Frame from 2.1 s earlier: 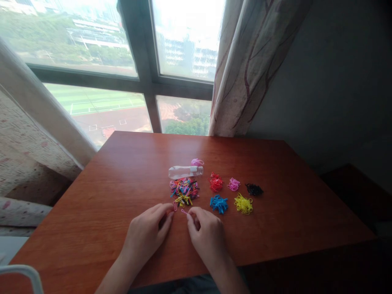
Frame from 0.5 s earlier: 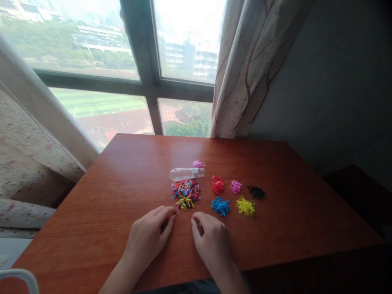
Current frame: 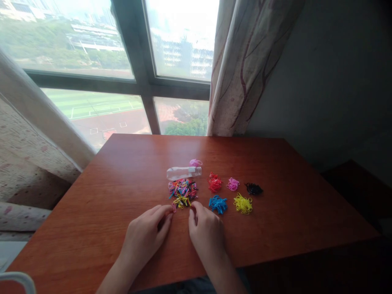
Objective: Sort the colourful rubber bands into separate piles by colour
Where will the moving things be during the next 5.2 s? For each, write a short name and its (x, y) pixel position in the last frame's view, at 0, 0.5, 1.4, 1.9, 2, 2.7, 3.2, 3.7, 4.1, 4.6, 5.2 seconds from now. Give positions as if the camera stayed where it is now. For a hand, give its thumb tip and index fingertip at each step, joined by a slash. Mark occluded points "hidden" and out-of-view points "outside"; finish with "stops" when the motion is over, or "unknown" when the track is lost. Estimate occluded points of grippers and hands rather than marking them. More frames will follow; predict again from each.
black rubber band: hidden hidden (187, 206) (193, 212) (214, 209) (259, 189) hidden hidden hidden hidden hidden
left hand: (170, 216)/(173, 213) (170, 216)/(173, 213) (170, 216)/(173, 213) (170, 216)/(173, 213) (169, 216)/(173, 213) (170, 216)/(173, 213) (170, 216)/(173, 214) (171, 208)/(174, 205) (169, 207)/(174, 203) (172, 211)/(173, 211) (177, 213)/(177, 214)
right hand: (196, 212)/(191, 209) (192, 209)/(189, 205) (191, 207)/(188, 212) (201, 217)/(198, 220) (219, 212)/(217, 214) (262, 191)/(262, 190) (199, 219)/(193, 219) (196, 223)/(189, 224) stops

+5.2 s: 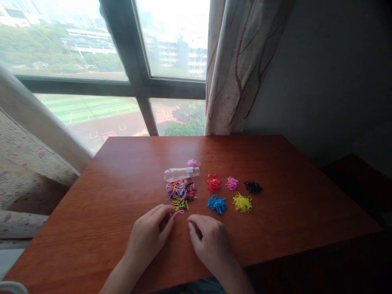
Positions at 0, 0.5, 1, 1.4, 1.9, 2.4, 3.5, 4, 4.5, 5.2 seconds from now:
pink rubber band: (179, 212) (226, 182) hidden hidden hidden hidden hidden hidden hidden hidden
yellow rubber band: hidden hidden hidden hidden (187, 205) (192, 210) (238, 199) hidden hidden hidden
left hand: (175, 215)/(176, 216) (221, 185)/(221, 187) (217, 182)/(219, 183) (177, 198)/(179, 198) (172, 210)/(175, 208) (172, 210)/(177, 208) (172, 211)/(176, 209) stops
right hand: (195, 224)/(188, 226) (195, 224)/(193, 232) (194, 224)/(189, 226) (195, 220)/(190, 220) (194, 211)/(190, 212) (198, 215)/(194, 217) (245, 204)/(237, 198) (238, 199)/(229, 190) (202, 219)/(194, 222) (199, 221)/(192, 224)

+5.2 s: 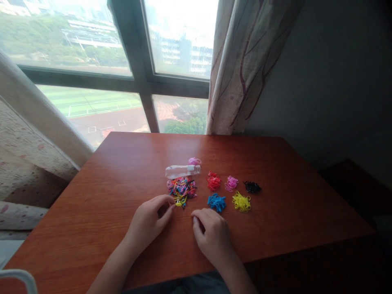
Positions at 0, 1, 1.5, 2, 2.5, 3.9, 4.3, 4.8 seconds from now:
yellow rubber band: (178, 203) (236, 193) (242, 189) (242, 189) (239, 192) hidden hidden hidden
left hand: (172, 207)/(174, 207) (228, 198)/(230, 198) (225, 194)/(229, 194) (172, 197)/(173, 197) (170, 199)/(173, 198) (171, 201)/(174, 200) (172, 203)/(175, 203) (173, 202)/(177, 202)
right hand: (198, 218)/(191, 221) (199, 223)/(195, 227) (198, 220)/(193, 223) (198, 219)/(191, 221) (244, 197)/(237, 192) (195, 210)/(193, 205) (196, 201)/(194, 196) (195, 206)/(191, 208)

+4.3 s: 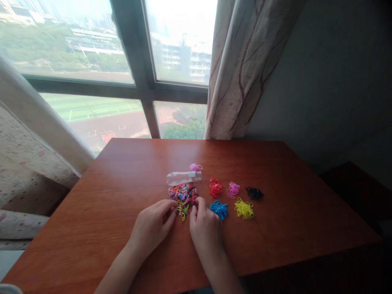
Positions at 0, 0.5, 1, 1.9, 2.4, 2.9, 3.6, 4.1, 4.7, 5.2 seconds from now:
black rubber band: (195, 204) (192, 210) (250, 199) hidden hidden hidden hidden hidden hidden hidden
yellow rubber band: (183, 218) (183, 218) (183, 218) (183, 218) (179, 220) (179, 222) (180, 221) (200, 205) (243, 204) (240, 222)
left hand: (174, 211)/(176, 211) (175, 210)/(178, 210) (174, 210)/(177, 211) (173, 210)/(175, 210) (174, 221)/(177, 219) (174, 222)/(177, 223) (174, 223)/(176, 223) (195, 207)/(197, 208) (241, 207)/(246, 204) (184, 201)/(186, 201)
right hand: (198, 208)/(195, 203) (197, 213)/(193, 216) (252, 201)/(253, 204) (237, 214)/(234, 212) (197, 225)/(191, 226) (197, 225)/(191, 227) (196, 226)/(191, 228) (195, 228)/(191, 230) (197, 232)/(191, 231) (195, 228)/(191, 230)

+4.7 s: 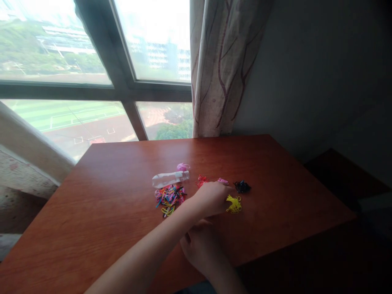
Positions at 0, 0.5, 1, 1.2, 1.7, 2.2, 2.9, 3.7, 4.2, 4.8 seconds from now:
yellow rubber band: (230, 200) (228, 218) (228, 218) (229, 212) (230, 217) stops
red rubber band: hidden hidden hidden hidden (188, 205) (188, 205) (188, 207) (204, 187) (203, 180) hidden
left hand: (228, 203)/(233, 200) (169, 203)/(173, 203) (156, 217)/(158, 218) (156, 218)/(159, 218) (156, 219)/(160, 219) (156, 220)/(161, 219) (158, 221)/(162, 221) (158, 221)/(162, 221) (157, 221)/(162, 222) (158, 219)/(162, 214)
right hand: (186, 233)/(180, 233) (184, 229)/(179, 232) (228, 230)/(222, 224) (231, 224)/(227, 215) (236, 226)/(231, 222) (195, 227)/(188, 224) (192, 213)/(191, 210) (209, 189)/(208, 192) (207, 180)/(206, 182) (180, 227)/(175, 230)

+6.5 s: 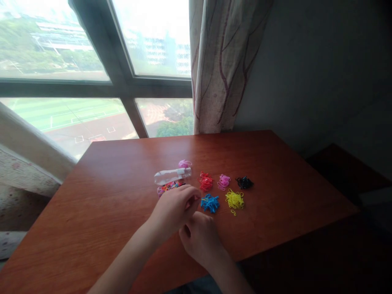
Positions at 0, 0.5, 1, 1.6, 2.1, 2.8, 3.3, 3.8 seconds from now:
yellow rubber band: (204, 199) (241, 198) hidden hidden hidden hidden hidden hidden
black rubber band: hidden hidden hidden (176, 213) (173, 216) (176, 212) (177, 214) (248, 187)
left hand: (196, 200)/(198, 202) (234, 206)/(234, 205) (184, 194)/(187, 194) (162, 209)/(165, 209) stops
right hand: (184, 225)/(181, 226) (185, 227)/(177, 210) (185, 220)/(181, 223) (182, 215)/(180, 216) (181, 218)/(177, 217) (181, 216)/(178, 217) (183, 216)/(177, 216) (252, 189)/(252, 189)

